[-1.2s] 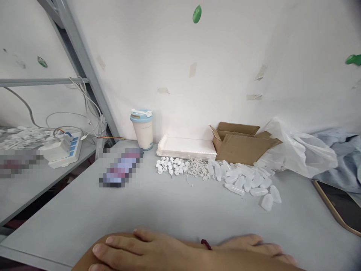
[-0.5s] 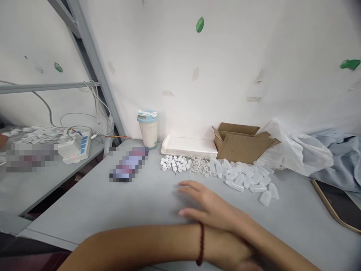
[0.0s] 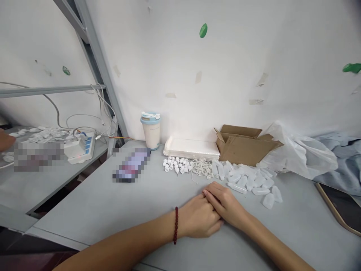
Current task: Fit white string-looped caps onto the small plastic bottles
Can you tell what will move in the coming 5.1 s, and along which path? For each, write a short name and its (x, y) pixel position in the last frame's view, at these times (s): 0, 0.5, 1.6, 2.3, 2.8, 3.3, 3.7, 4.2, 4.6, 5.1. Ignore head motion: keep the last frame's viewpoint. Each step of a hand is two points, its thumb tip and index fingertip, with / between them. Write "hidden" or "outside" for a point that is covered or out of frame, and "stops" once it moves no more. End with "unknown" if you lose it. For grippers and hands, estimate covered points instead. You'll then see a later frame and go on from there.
small translucent plastic bottle: hidden hidden hidden (218, 175) (208, 184) (206, 183) (208, 183) (208, 183) (207, 186) (207, 187)
white cap with thin string: hidden hidden hidden (199, 175) (204, 180) (201, 178) (204, 178) (205, 180) (203, 183) (205, 183)
left hand: (222, 222)/(219, 215) (185, 170)/(186, 174) (186, 176)/(193, 179) (200, 177)/(203, 177) (207, 180)/(208, 179) (205, 181)/(207, 182) (208, 179)/(207, 185) (210, 183)/(212, 187) (208, 185)/(210, 188) (206, 185)/(210, 186)
right hand: (206, 190)/(204, 200) (228, 175)/(221, 174) (228, 176)/(219, 174) (219, 176)/(217, 174) (209, 187)/(206, 186) (209, 189)/(204, 182) (210, 188)/(203, 179) (210, 187)/(206, 181) (208, 189)/(203, 182) (207, 189)/(204, 185)

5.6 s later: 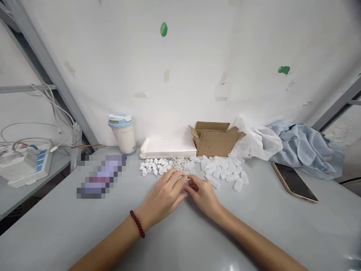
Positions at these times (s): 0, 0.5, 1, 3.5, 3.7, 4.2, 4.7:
small translucent plastic bottle: (186, 183) (176, 188) (157, 201) (149, 197) stops
small translucent plastic bottle: (213, 181) (213, 181) (213, 181) (213, 181) (213, 181) (210, 179) (191, 182)
white cap with thin string: hidden hidden hidden hidden hidden (166, 174) (177, 176)
left hand: (185, 190)/(189, 180) (178, 194)/(183, 182) (152, 210)/(161, 197) (171, 169)/(173, 171) (163, 167)/(163, 169) (166, 173)/(166, 176) (176, 176)/(176, 177)
right hand: (185, 186)/(181, 178) (186, 184)/(182, 184) (198, 176)/(195, 179) (202, 171)/(202, 167) (207, 167)/(206, 171) (210, 180)/(210, 177) (191, 185)/(190, 182)

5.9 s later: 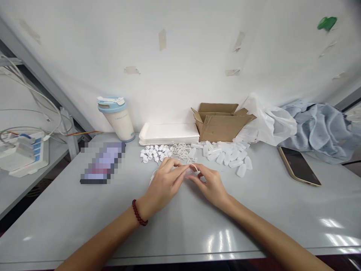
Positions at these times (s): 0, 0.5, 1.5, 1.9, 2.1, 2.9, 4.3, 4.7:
small translucent plastic bottle: (190, 172) (191, 173) (195, 180) (196, 177) (192, 169) (176, 181) (158, 186) (157, 185)
left hand: (183, 173)/(192, 168) (185, 171)/(190, 171) (173, 168)/(179, 164) (178, 170)/(183, 168) (194, 189)/(195, 175) (175, 189)/(178, 173) (154, 194)/(159, 174) (154, 194)/(158, 173)
right hand: (189, 175)/(187, 168) (189, 177)/(186, 168) (193, 178)/(193, 174) (194, 177)/(193, 172) (190, 176)/(188, 169) (180, 179)/(178, 176) (161, 196)/(155, 177) (161, 197)/(156, 177)

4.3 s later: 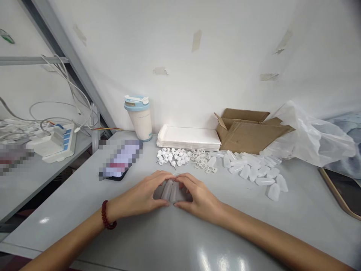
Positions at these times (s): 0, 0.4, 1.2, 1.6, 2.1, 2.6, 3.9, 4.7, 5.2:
small translucent plastic bottle: (212, 162) (212, 162) (212, 162) (212, 162) (212, 163) (225, 167) (211, 192) (211, 193) (202, 196)
white cap with thin string: hidden hidden hidden hidden hidden (195, 162) (204, 181) (210, 186) hidden
left hand: (170, 202)/(177, 180) (169, 202)/(176, 179) (171, 204)/(180, 178) (196, 164)/(200, 158) (196, 155)/(199, 160) (196, 162)/(196, 165) (207, 186)/(207, 187) (208, 201)/(214, 189) (199, 200)/(208, 184)
right hand: (177, 206)/(172, 183) (177, 207)/(173, 183) (195, 204)/(191, 182) (223, 166)/(216, 161) (219, 164)/(208, 163) (224, 171)/(224, 166) (212, 201)/(208, 183) (211, 194)/(204, 183) (204, 196)/(198, 185)

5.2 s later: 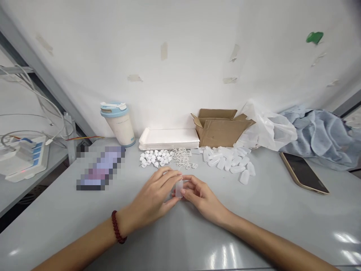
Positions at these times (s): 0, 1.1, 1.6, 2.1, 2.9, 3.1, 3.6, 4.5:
small translucent plastic bottle: (179, 188) (164, 190) (163, 189) (166, 189) (163, 187) (163, 188) (166, 186) (166, 186)
left hand: (179, 193)/(186, 177) (155, 202)/(161, 176) (155, 202)/(160, 178) (153, 205)/(157, 180) (155, 200)/(158, 177) (155, 200)/(157, 175) (166, 183)/(168, 165) (186, 164)/(186, 169)
right hand: (181, 188)/(177, 180) (168, 202)/(166, 181) (167, 202)/(163, 182) (166, 205)/(165, 178) (164, 204)/(164, 178) (164, 204)/(164, 178) (188, 185)/(188, 165) (217, 159)/(209, 157)

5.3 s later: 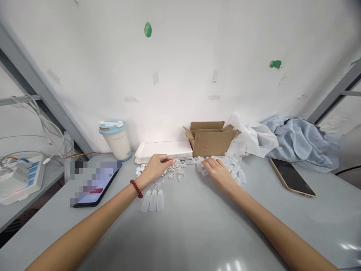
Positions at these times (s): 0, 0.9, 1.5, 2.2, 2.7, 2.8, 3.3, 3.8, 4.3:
small translucent plastic bottle: (201, 166) (201, 171) (190, 183) (191, 187) (188, 191) (187, 192) (184, 198) (180, 206) (165, 199)
white cap with thin string: (174, 161) (182, 173) (186, 178) (188, 182) (184, 184) (183, 184) (184, 188) hidden hidden
left hand: (176, 160)/(176, 165) (183, 170)/(183, 176) (184, 178)/(186, 182) (180, 197)/(192, 183) (178, 201)/(184, 185) (178, 199)/(183, 186) (183, 205)/(187, 189) (179, 211)/(185, 198) (170, 213)/(171, 192)
right hand: (213, 167)/(202, 165) (202, 174)/(198, 168) (192, 189)/(188, 175) (192, 188)/(186, 182) (189, 190)/(185, 184) (188, 191)/(184, 186) (188, 194)/(183, 186) (182, 201)/(174, 197) (178, 223)/(171, 196)

